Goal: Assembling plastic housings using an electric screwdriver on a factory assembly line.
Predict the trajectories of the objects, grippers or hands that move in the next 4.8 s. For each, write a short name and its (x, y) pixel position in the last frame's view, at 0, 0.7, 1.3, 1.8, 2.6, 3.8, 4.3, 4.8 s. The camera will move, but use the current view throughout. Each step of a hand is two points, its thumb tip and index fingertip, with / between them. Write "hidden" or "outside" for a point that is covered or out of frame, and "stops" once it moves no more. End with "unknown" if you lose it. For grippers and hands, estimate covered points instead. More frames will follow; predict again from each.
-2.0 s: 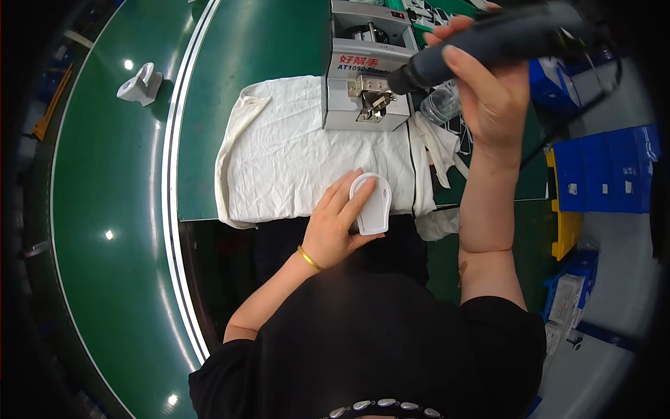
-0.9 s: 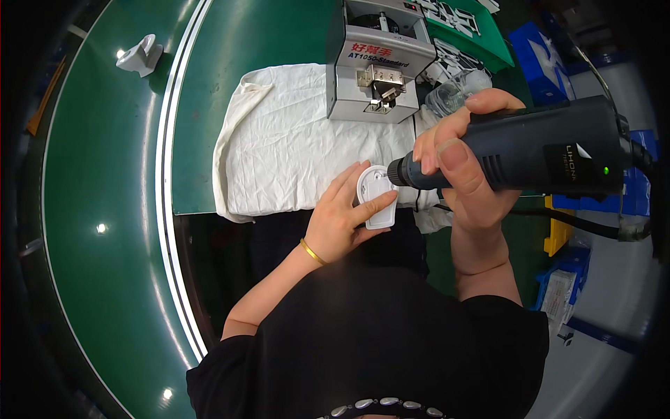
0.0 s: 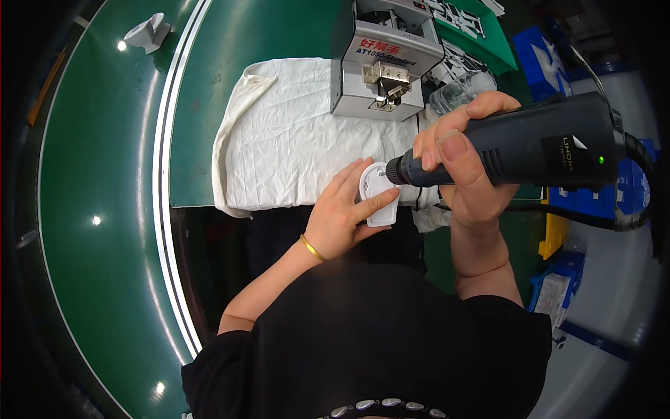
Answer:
dark electric screwdriver: (508, 147) (504, 139) (505, 137) (494, 134) (512, 132) stops
white toilet-shaped plastic housing: hidden (379, 193) (382, 185) (128, 116) (168, 53) stops
white toilet-shaped plastic housing: hidden hidden hidden outside outside (383, 192) (372, 184) (366, 181)
white battery cover: hidden hidden hidden hidden hidden hidden (477, 112) (455, 128)
right hand: (442, 143)/(467, 100) (426, 143)/(449, 98) (496, 120)/(502, 122) (507, 116)/(522, 118) (349, 195)/(342, 177) (467, 117)/(470, 116) (472, 115)/(480, 106) (473, 141)/(467, 116)

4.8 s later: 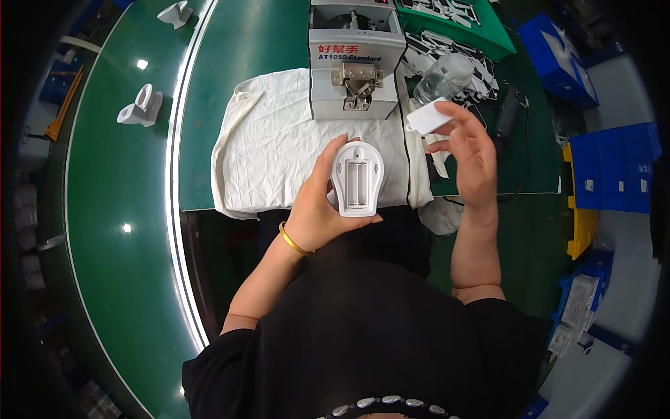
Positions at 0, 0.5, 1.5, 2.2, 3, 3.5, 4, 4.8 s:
dark electric screwdriver: (507, 117) (507, 117) (507, 117) (507, 117) (476, 55) (372, 13) (428, 98) (421, 131)
white toilet-shaped plastic housing: (357, 179) (350, 178) (357, 186) (351, 187) (357, 193) stops
white battery cover: (428, 118) (404, 150) (355, 194) (352, 194) (357, 198) stops
left hand: (376, 221)/(347, 134) (371, 220)/(337, 135) (361, 213)/(342, 142) (368, 223)/(333, 142) (361, 222)/(349, 164) (362, 224)/(372, 190) stops
right hand: (449, 130)/(441, 103) (413, 142)/(415, 115) (365, 180)/(366, 130) (457, 112)/(472, 87) (459, 64)/(484, 11) (333, 17)/outside (345, 116)/(371, 59) (340, 146)/(360, 113)

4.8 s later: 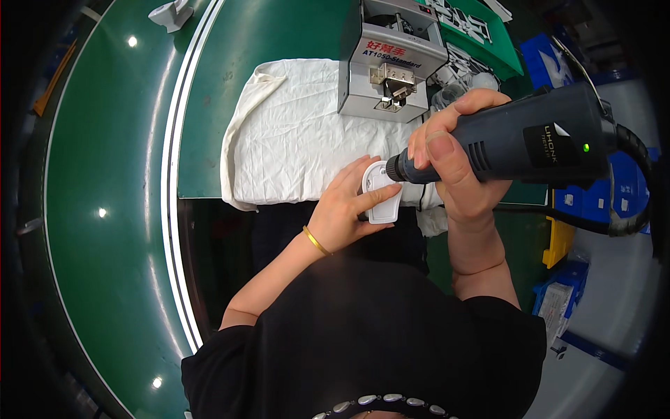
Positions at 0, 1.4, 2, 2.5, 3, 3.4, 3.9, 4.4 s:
white toilet-shaped plastic housing: (381, 192) (377, 187) (108, 160) (144, 105) stops
white toilet-shaped plastic housing: hidden hidden outside outside (137, 339) (133, 184) (369, 181) (393, 195)
left hand: (384, 223)/(400, 188) (327, 204)/(350, 192) (144, 157)/(131, 161) (153, 387)/(153, 394) (172, 338)/(157, 344) (95, 191)/(89, 173) (363, 167)/(383, 178) (340, 170)/(350, 162)
right hand: (422, 142)/(442, 114) (498, 125)/(502, 125) (501, 123)/(511, 120) (472, 126)/(476, 113) (471, 120)/(473, 111) (424, 154)/(424, 135) (406, 197)/(401, 162) (430, 187)/(419, 186)

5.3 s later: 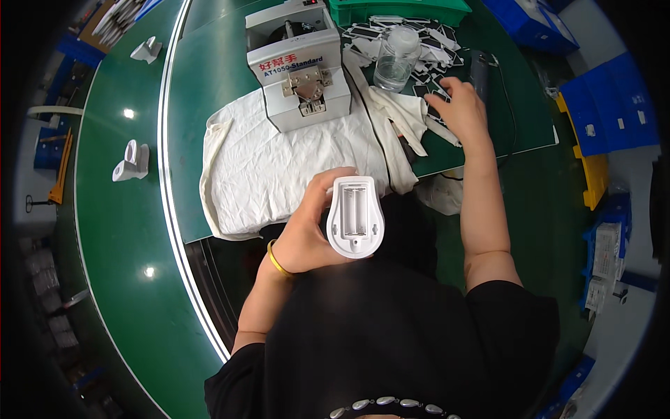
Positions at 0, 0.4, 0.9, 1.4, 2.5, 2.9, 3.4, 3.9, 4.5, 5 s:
dark electric screwdriver: (478, 82) (478, 82) (478, 82) (478, 82) (478, 82) (478, 82) (478, 82) (485, 97) (394, 12) (282, 10)
white toilet-shaped plastic housing: (355, 216) (330, 210) (314, 197) (330, 193) (328, 189) (329, 184) (337, 184) (332, 189) (334, 193) (337, 194)
white battery cover: (440, 92) (435, 92) (445, 92) (348, 156) (335, 195) (334, 197) (344, 198) (337, 195) (339, 200) (342, 200)
left hand: (366, 254)/(352, 171) (335, 237)/(320, 166) (293, 196)/(300, 159) (322, 206)/(305, 173) (349, 219)/(311, 151) (342, 217)/(305, 151) (344, 206)/(300, 145) (358, 227)/(298, 145) (354, 221)/(341, 176) (355, 221)/(343, 178)
right hand: (430, 96)/(440, 84) (432, 98)/(443, 80) (455, 88)/(452, 65) (365, 135)/(352, 115) (347, 179)/(334, 157) (339, 181)/(330, 137) (345, 182)/(338, 139) (472, 82)/(490, 80) (395, 15)/outside (270, 31)/outside

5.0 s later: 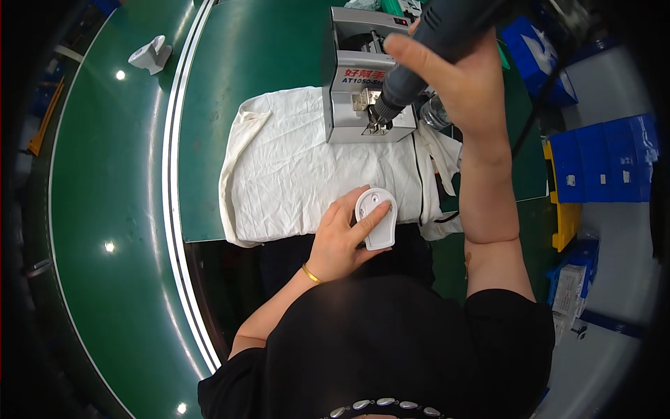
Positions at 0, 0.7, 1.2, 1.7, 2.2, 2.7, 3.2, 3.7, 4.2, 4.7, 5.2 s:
dark electric screwdriver: (440, 42) (489, 180) (482, 179) (475, 174) (531, 136) (499, 147) (500, 141) (504, 150) stops
white toilet-shaped plastic housing: (376, 218) (374, 217) (375, 218) (374, 218) (377, 212) (242, 176) (124, 179) stops
white toilet-shaped plastic housing: hidden hidden hidden hidden hidden outside outside outside (174, 258) (367, 185) (383, 236)
left hand: (383, 245)/(388, 204) (382, 242)/(390, 205) (383, 244)/(389, 207) (384, 243)/(389, 205) (372, 243)/(396, 228) (231, 194)/(213, 174) (134, 224)/(116, 233) outside (147, 254)/(128, 236) (368, 205)/(352, 173) (400, 288)/(396, 204)
right hand: (399, 47)/outside (424, 185)/(447, 122) (420, 182)/(444, 131) (417, 173)/(433, 119) (528, 114)/(526, 95) (496, 131)/(497, 130) (501, 118)/(511, 110) (471, 126)/(474, 113) (404, 208)/(411, 188) (408, 217)/(403, 166) (438, 163)/(444, 143)

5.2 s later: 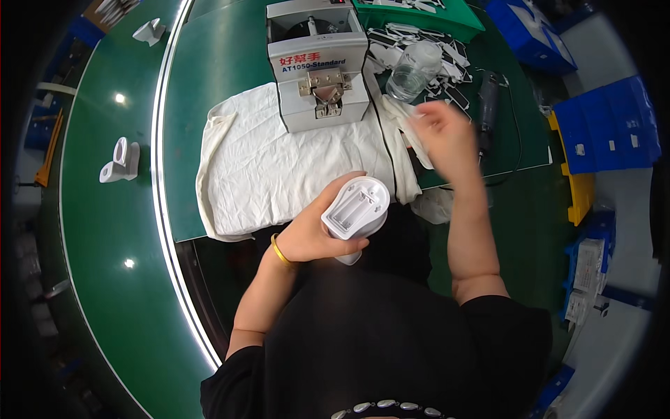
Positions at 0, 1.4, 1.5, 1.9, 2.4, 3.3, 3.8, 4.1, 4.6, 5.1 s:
dark electric screwdriver: (487, 110) (487, 110) (487, 110) (487, 110) (491, 114) (331, 30) (311, 32) (308, 171) (322, 173) (307, 163)
white toilet-shaped plastic housing: (355, 209) (343, 194) (342, 196) (345, 197) (346, 202) (351, 192) (357, 191) (360, 191) (362, 192) (366, 194)
left hand: (366, 261)/(360, 172) (354, 238)/(323, 164) (354, 240)/(322, 165) (332, 213)/(317, 162) (360, 241)/(331, 167) (352, 224)/(351, 194) stops
right hand: (408, 129)/(416, 110) (350, 197)/(339, 166) (345, 195)/(338, 149) (343, 212)/(345, 144) (472, 97)/(494, 84) (339, 37)/outside (287, 37)/outside (320, 138)/(333, 53) (319, 159)/(334, 85) (311, 156)/(324, 93)

